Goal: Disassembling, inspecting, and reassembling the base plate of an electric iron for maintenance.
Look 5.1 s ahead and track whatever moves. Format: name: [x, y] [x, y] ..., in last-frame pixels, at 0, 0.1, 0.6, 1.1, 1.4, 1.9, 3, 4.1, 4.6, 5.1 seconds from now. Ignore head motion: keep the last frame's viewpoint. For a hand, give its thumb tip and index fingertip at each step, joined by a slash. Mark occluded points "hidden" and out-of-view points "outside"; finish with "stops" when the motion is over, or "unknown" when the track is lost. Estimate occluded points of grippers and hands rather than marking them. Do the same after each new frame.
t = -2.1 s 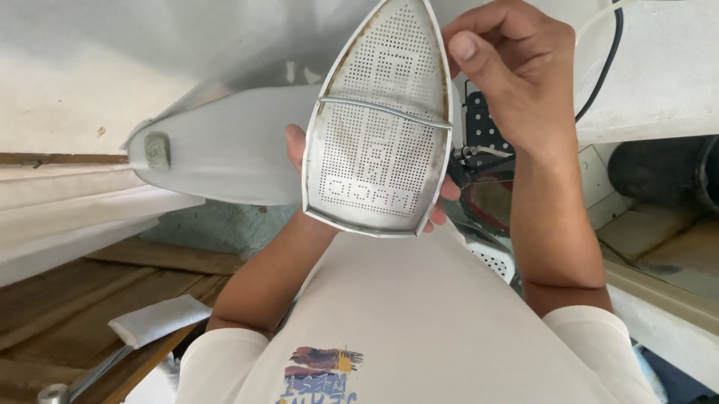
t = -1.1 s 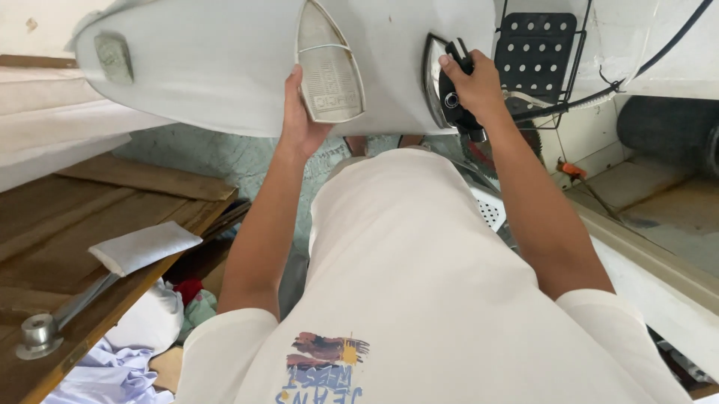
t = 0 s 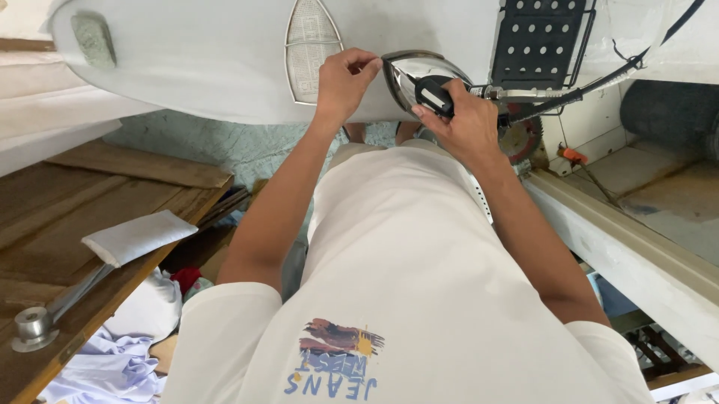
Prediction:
chrome electric iron with black handle: [430, 90] [431, 88] [432, 86] [431, 86] [434, 86] [435, 84] [430, 102] [436, 59] [434, 39] [460, 53]
left hand: [379, 62]/[381, 64] [380, 61]/[382, 64] [382, 58]/[382, 63] [382, 58]/[382, 64] [398, 71]/[390, 74] [382, 72]/[385, 75] [385, 55]/[389, 57] unknown
right hand: [417, 107]/[444, 95] [417, 107]/[444, 94] [418, 105]/[445, 95] [419, 103]/[446, 92] [428, 92]/[453, 86] [428, 90]/[455, 86] [409, 120]/[438, 105] [425, 29]/[451, 23] [411, 31]/[433, 4] [372, 80]/[387, 58]

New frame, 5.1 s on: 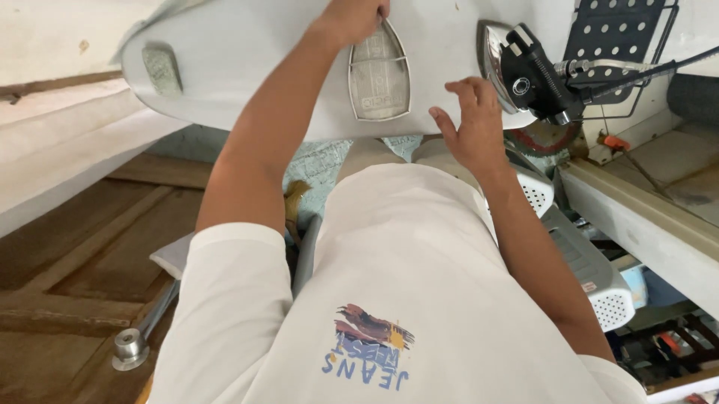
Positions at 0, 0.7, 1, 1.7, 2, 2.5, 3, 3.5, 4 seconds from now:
chrome electric iron with black handle: [522, 74] [522, 74] [522, 74] [522, 74] [522, 74] [496, 73] [610, 73] [652, 98] [657, 162]
thin dark V-shaped edge strip: hidden [371, 20] [366, 20] [353, 14] [347, 11] [348, 25] stops
right hand: [430, 105]/[445, 83] [411, 116]/[419, 100] [402, 125]/[408, 101] [405, 126]/[411, 104] [416, 124]/[418, 106] [498, 48]/[515, 55] outside/[650, 57] outside outside

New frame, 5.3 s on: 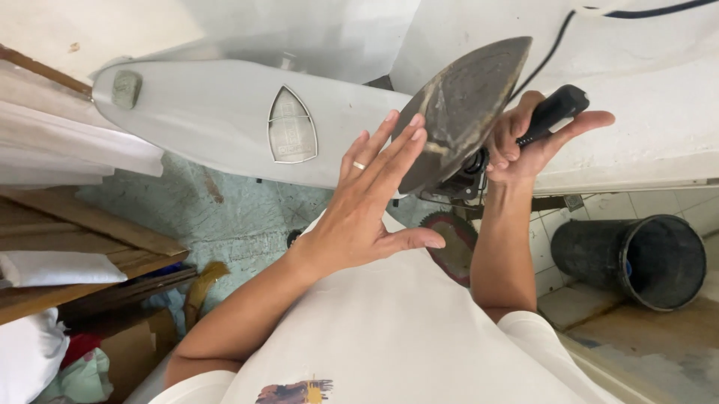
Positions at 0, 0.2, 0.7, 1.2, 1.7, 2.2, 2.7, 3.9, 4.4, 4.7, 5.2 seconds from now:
chrome electric iron with black handle: [472, 121] [459, 120] [438, 122] [415, 128] [379, 179] [371, 150] [364, 134] hidden hidden hidden [386, 136]
left hand: [442, 245]/[424, 135] [433, 225]/[415, 127] [424, 199]/[400, 125] [396, 177]/[361, 91] [273, 181]/[238, 154] [276, 183]/[240, 151] [274, 183]/[238, 149] [378, 216]/[376, 202] [288, 180]/[252, 142] unknown
right hand: [605, 129]/[517, 134] [598, 122]/[504, 128] [558, 113]/[474, 128] [509, 103]/[449, 132] [366, 159]/[391, 159] [364, 121]/[380, 138] [357, 100]/[370, 117] unknown

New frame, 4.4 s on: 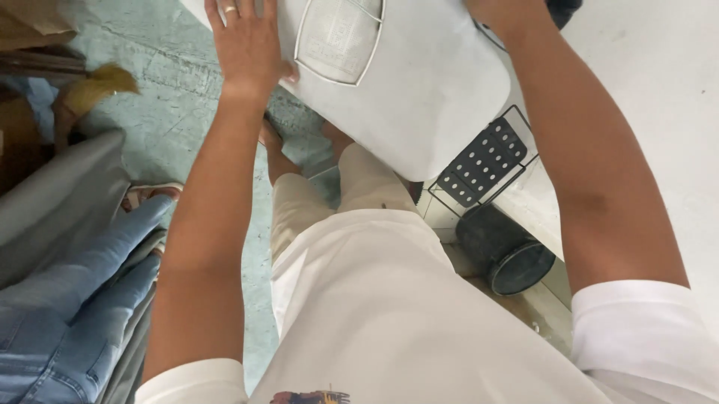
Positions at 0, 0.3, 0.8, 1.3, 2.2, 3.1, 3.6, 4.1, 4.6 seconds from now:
chrome electric iron with black handle: hidden hidden [472, 155] [482, 171] [574, 256] [575, 254] [566, 241] [702, 356] [644, 268]

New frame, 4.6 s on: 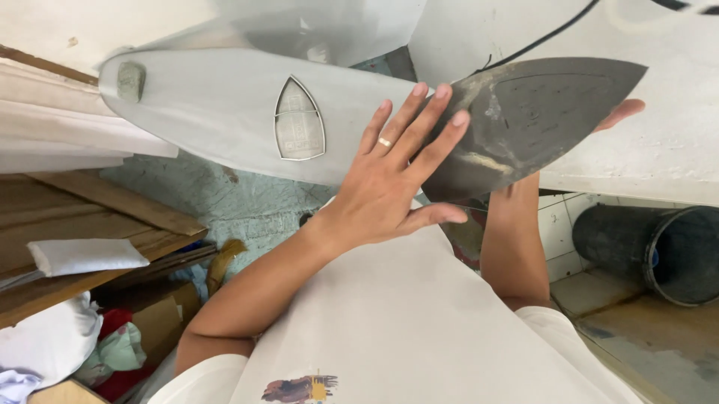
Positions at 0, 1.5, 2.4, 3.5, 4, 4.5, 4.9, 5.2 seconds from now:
chrome electric iron with black handle: [522, 121] [491, 107] [523, 147] [519, 142] [506, 136] [493, 134] [489, 131] [488, 130]
left hand: [464, 223]/[462, 123] [476, 225]/[464, 110] [499, 297]/[510, 176] [466, 262]/[451, 160] [474, 242]/[456, 179] stops
right hand: [631, 113]/[577, 101] [592, 102]/[509, 54] [621, 114]/[542, 97] [610, 135]/[535, 136] [599, 110]/[527, 115] [603, 110]/[538, 106] [603, 111]/[534, 97] [599, 110]/[530, 101]

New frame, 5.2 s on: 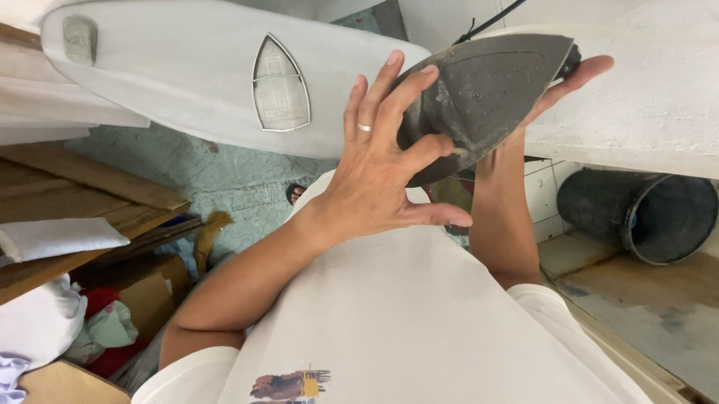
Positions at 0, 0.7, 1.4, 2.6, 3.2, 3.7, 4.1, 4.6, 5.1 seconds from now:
white perforated iron shoe: [280, 86] [280, 86] [280, 86] [280, 86] [280, 86] [280, 86] [280, 86] [291, 83] [302, 123]
chrome electric iron with black handle: [489, 99] [413, 85] [396, 77] [386, 104] [324, 98] [422, 128] [450, 117] [393, 118] [393, 118]
thin dark V-shaped edge strip: [270, 36] [270, 36] [270, 36] [270, 36] hidden hidden hidden hidden [333, 73]
left hand: [472, 224]/[451, 154] [365, 96]/[350, 38] [314, 61]/[311, 76] [278, 68]/[253, 29] [262, 150]/[239, 127] [270, 157]/[261, 169] [324, 191]/[327, 173] [279, 110]/[276, 104] [278, 124]/[277, 111]
right hand: [610, 76]/[538, 66] [516, 95]/[472, 107] [373, 149]/[397, 146] [376, 158]/[371, 144] [340, 98]/[359, 88] [443, 123]/[462, 114] [471, 102]/[483, 113] [392, 104]/[398, 90] [327, 80]/[326, 81]

